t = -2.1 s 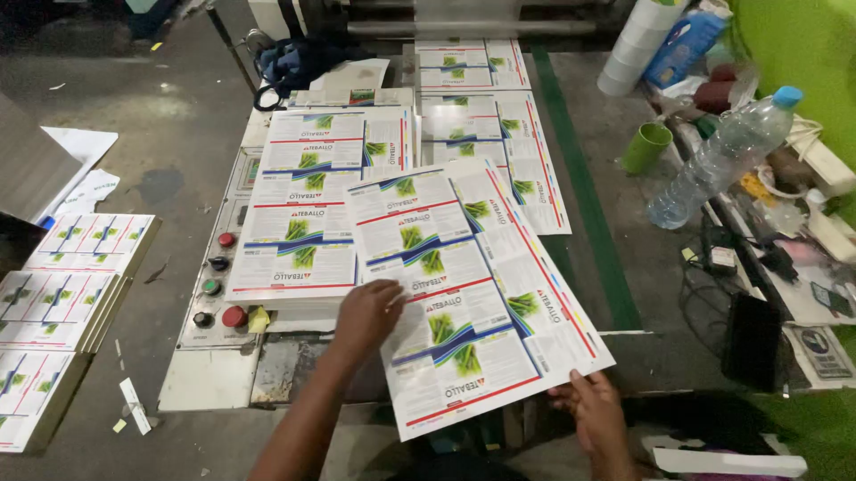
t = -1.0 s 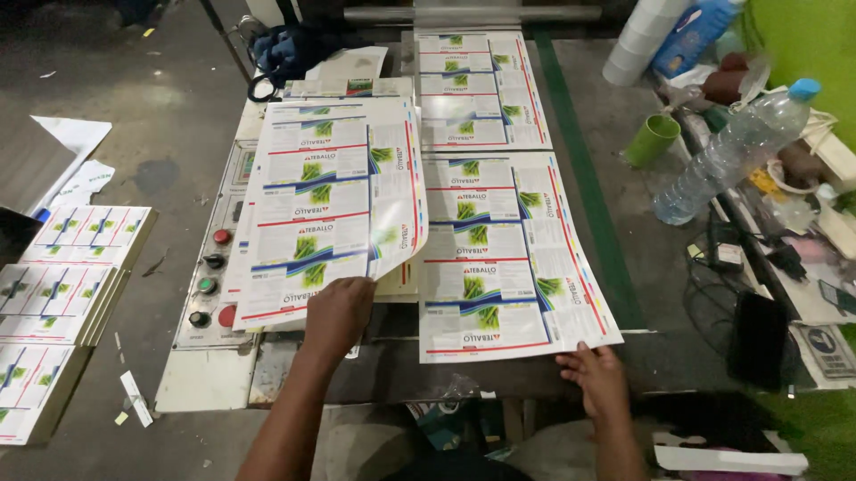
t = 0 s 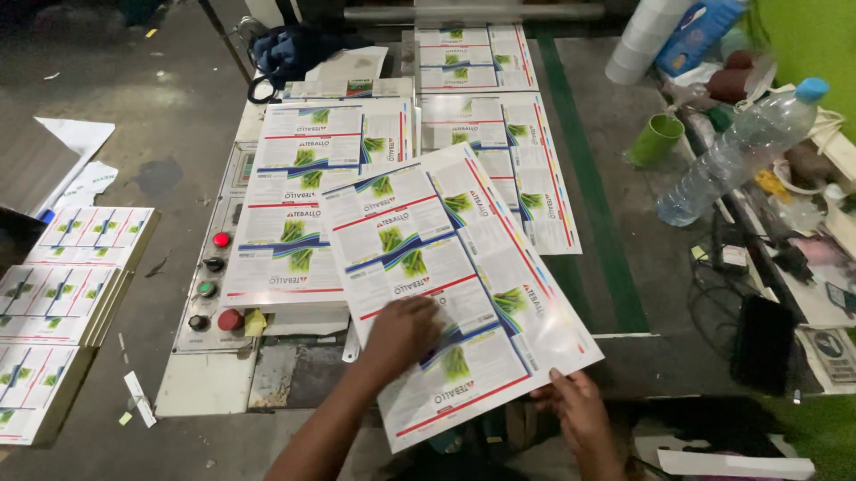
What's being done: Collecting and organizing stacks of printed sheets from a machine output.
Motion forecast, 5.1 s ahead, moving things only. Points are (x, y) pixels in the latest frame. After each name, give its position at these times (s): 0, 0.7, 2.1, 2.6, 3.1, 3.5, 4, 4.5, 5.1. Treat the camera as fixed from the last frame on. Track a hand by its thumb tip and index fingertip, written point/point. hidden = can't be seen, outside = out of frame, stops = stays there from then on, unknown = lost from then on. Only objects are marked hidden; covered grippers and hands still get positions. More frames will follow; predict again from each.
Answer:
printed label sheet: (452, 291) (532, 289) (461, 97) stops
printed label sheet: (314, 194) (314, 194) (402, 283) (469, 293) (496, 300) (499, 297) (486, 278) (504, 241) (485, 147)
printed label sheet: hidden hidden (305, 198) (305, 198) (305, 198) (315, 203) (309, 204) (309, 197) (312, 181)
left hand: (439, 328)/(435, 315) (382, 300)/(361, 282) (494, 398)/(483, 387) (392, 297)/(388, 285) (367, 309)/(348, 270) (346, 295)/(349, 288) (350, 299)/(350, 290) stops
right hand: (555, 372)/(545, 367) (623, 399)/(618, 393) (509, 375)/(496, 377) (580, 370)/(573, 365) (607, 386)/(603, 380) (604, 387)/(596, 383) (589, 370)/(584, 364) (601, 342)/(595, 337) (550, 213)/(546, 210)

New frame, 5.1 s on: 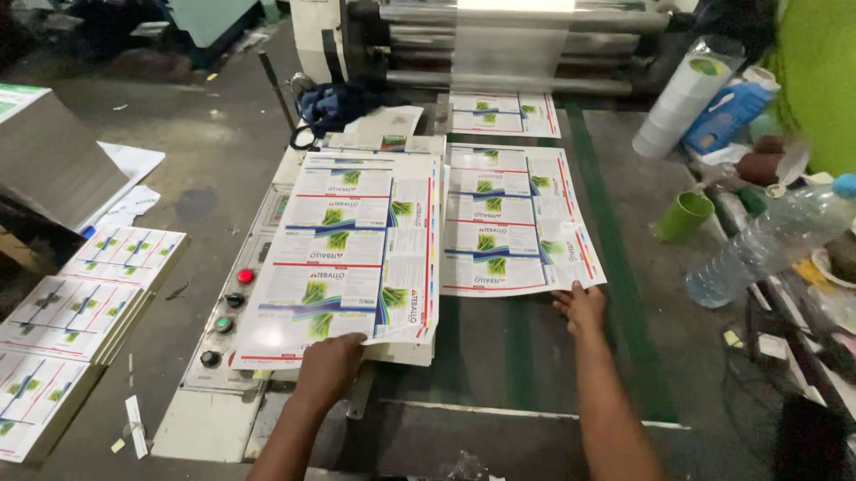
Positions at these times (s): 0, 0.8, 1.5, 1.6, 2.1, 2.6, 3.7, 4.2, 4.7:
printed label sheet: (516, 216) (526, 151) (526, 151) (526, 151) (526, 151) (526, 151) hidden hidden hidden
printed label sheet: (348, 254) (405, 286) (551, 295) (546, 289) (522, 218) (515, 128) stops
printed label sheet: hidden (353, 246) (353, 246) (353, 246) (351, 244) (402, 291) (531, 318) (543, 158) (543, 158)
printed label sheet: hidden hidden hidden hidden hidden (297, 243) (347, 258) (350, 257) (420, 348)
left hand: (359, 353)/(363, 340) (435, 373)/(439, 344) (391, 360)/(381, 328) (387, 356)/(380, 335) (369, 345)/(376, 333) (450, 397)/(452, 380) (386, 350)/(382, 347) (373, 338)/(376, 332) (483, 438)/(482, 416)
right hand: (576, 281)/(572, 277) (473, 370)/(458, 364) (598, 379)/(597, 372) (589, 366)/(588, 357) (553, 278)/(550, 275) (486, 393)/(474, 379) (590, 390)/(589, 380) (573, 340)/(577, 331) (499, 410)/(483, 401)

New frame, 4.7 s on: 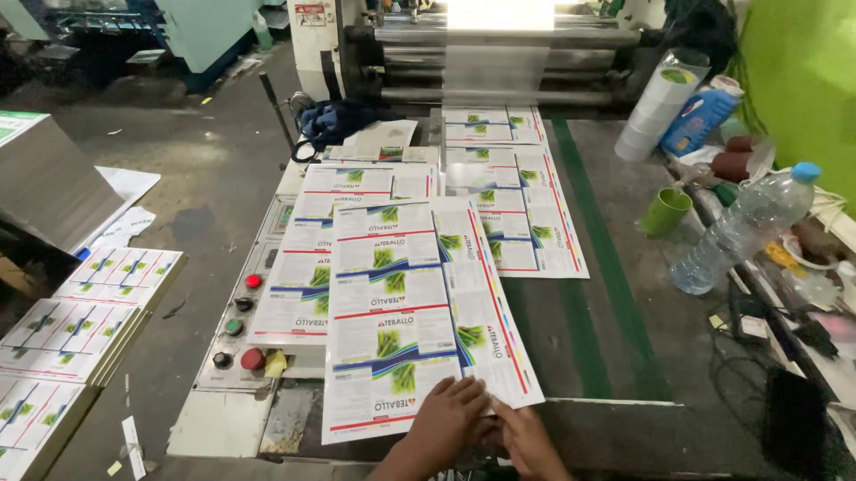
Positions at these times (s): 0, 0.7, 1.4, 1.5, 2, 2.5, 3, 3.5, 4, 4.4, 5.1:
printed label sheet: (421, 311) (550, 318) (548, 270) (559, 170) stops
printed label sheet: (308, 247) (308, 247) (357, 247) (357, 245) (444, 316) (508, 330) (562, 337) (538, 299) (497, 128) stops
printed label sheet: hidden hidden hidden hidden (378, 242) (378, 242) (396, 244) (388, 247) (360, 243) (417, 312) (542, 340)
left hand: (483, 420)/(481, 400) (389, 354)/(382, 337) (371, 335)/(373, 334) (367, 323)/(368, 320) (480, 415)/(481, 401) (402, 352)/(400, 339) (393, 355)/(384, 347) (388, 350)/(386, 352) (381, 326)/(383, 316) (493, 427)/(486, 411) (402, 361)/(384, 319)
right hand: (497, 396)/(481, 390) (637, 432)/(636, 422) (579, 364)/(576, 357) (576, 376)/(577, 365) (496, 416)/(485, 403) (592, 426)/(585, 416) (641, 461)/(635, 451) (594, 398)/(589, 394) (579, 390)/(577, 382) (504, 412)/(495, 403) (640, 453)/(634, 444)

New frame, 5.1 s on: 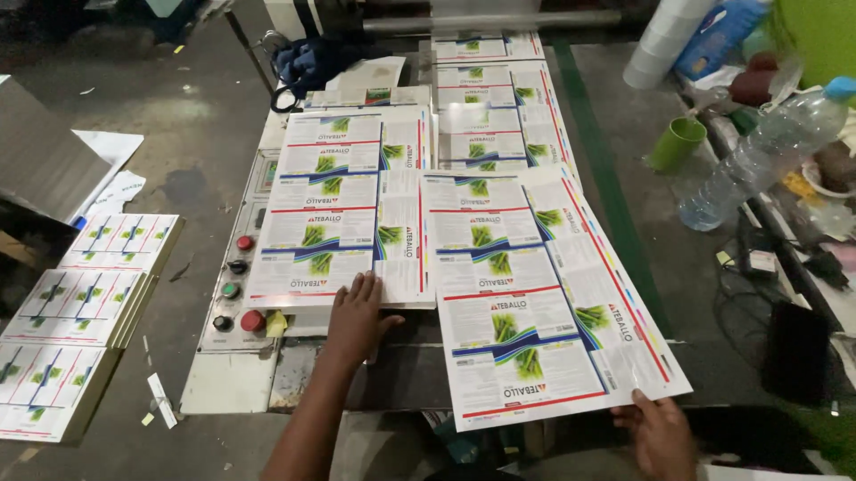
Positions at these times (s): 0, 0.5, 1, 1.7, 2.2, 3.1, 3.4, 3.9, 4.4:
printed label sheet: (538, 291) (537, 281) (515, 216) (490, 61) stops
printed label sheet: (348, 203) (347, 206) (341, 206) (407, 272) (490, 303) (528, 264) (520, 220) (514, 50) (514, 50)
printed label sheet: hidden hidden hidden (300, 204) (300, 204) (341, 202) (340, 204) (361, 216) (435, 275)
left hand: (399, 318)/(377, 277) (375, 301)/(375, 302) (376, 299)/(373, 302) (468, 378)/(468, 361) (415, 331)/(415, 317) (377, 309)/(372, 308) (364, 306)/(365, 303) (401, 313)/(400, 302) (482, 380)/(481, 358)
right hand: (637, 391)/(631, 383) (616, 389)/(608, 385) (580, 291)/(575, 288) (479, 375)/(474, 356) (588, 380)/(584, 367) (597, 361)/(595, 353) (572, 298)/(566, 295) (523, 335)/(518, 324) (531, 361)/(524, 357)

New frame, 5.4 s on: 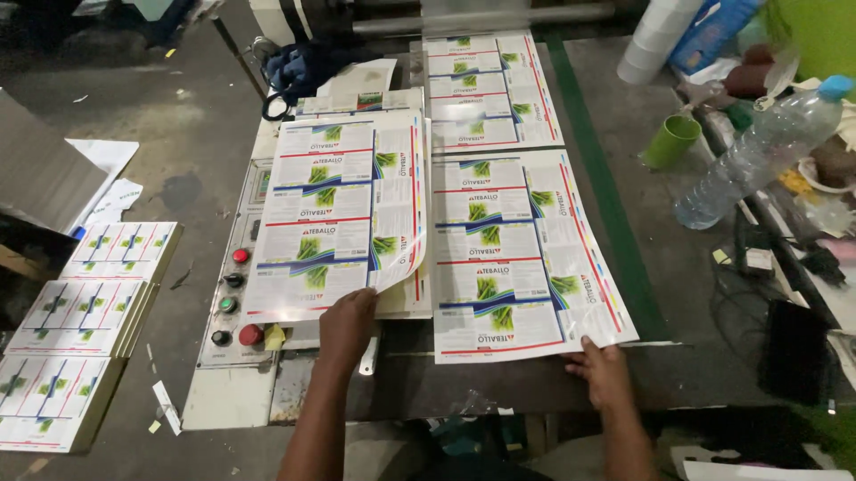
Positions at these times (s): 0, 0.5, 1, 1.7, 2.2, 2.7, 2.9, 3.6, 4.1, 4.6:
printed label sheet: (522, 251) (499, 98) (499, 98) (499, 98) (499, 98) (499, 98) (499, 98) (499, 98) (499, 98) hidden
printed label sheet: (340, 211) (361, 241) (441, 289) (559, 291) (536, 271) (503, 123) stops
printed label sheet: hidden (290, 213) (290, 213) (350, 216) (354, 236) (355, 248) (392, 273) (508, 296) (559, 304) (531, 269)
printed label sheet: hidden hidden hidden hidden hidden (275, 215) (275, 215) (275, 215) (343, 213) (355, 242)
left hand: (374, 301)/(374, 294) (405, 328)/(402, 320) (467, 363)/(461, 337) (390, 321)/(372, 297) (387, 314)/(386, 308) (397, 338)/(394, 325) (453, 361)/(446, 358) (388, 314)/(383, 293) (375, 319)/(381, 312) (387, 329)/(387, 326)
right hand: (584, 339)/(581, 332) (549, 341)/(546, 328) (527, 360)/(523, 346) (640, 389)/(639, 380) (597, 367)/(599, 360) (579, 332)/(577, 322) (538, 364)/(530, 351) (604, 368)/(600, 360) (640, 395)/(637, 388) (592, 356)/(594, 348)

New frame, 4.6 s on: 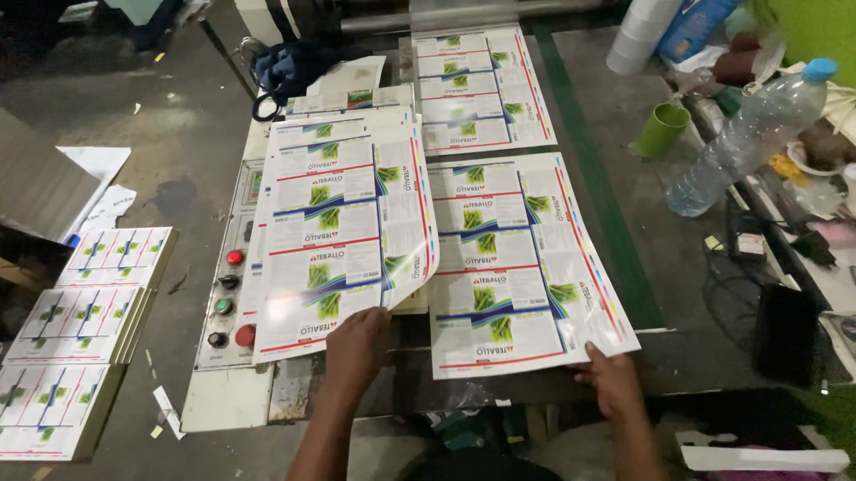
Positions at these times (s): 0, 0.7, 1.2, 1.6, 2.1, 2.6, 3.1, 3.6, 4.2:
printed label sheet: (522, 261) (473, 100) stops
printed label sheet: (345, 238) (393, 277) (467, 296) (539, 285) (533, 279) (511, 231) (488, 170) stops
printed label sheet: hidden (296, 215) (296, 215) (296, 215) (327, 224) (342, 250) (407, 296) (498, 294) (549, 296)
printed label sheet: hidden hidden hidden hidden hidden (269, 213) (269, 213) (269, 213) (336, 209)
left hand: (383, 325)/(383, 322) (463, 369)/(459, 359) (408, 319)/(406, 306) (379, 317)/(356, 287) (365, 303)/(365, 295) (386, 330)/(385, 321) (490, 392)/(486, 374) (378, 309)/(370, 282) (361, 289)/(359, 291)
right hand: (589, 346)/(591, 339) (522, 362)/(515, 347) (580, 355)/(572, 350) (639, 369)/(636, 362) (624, 380)/(620, 375) (580, 314)/(576, 309) (513, 372)/(503, 365) (611, 365)/(604, 358) (647, 396)/(640, 390)

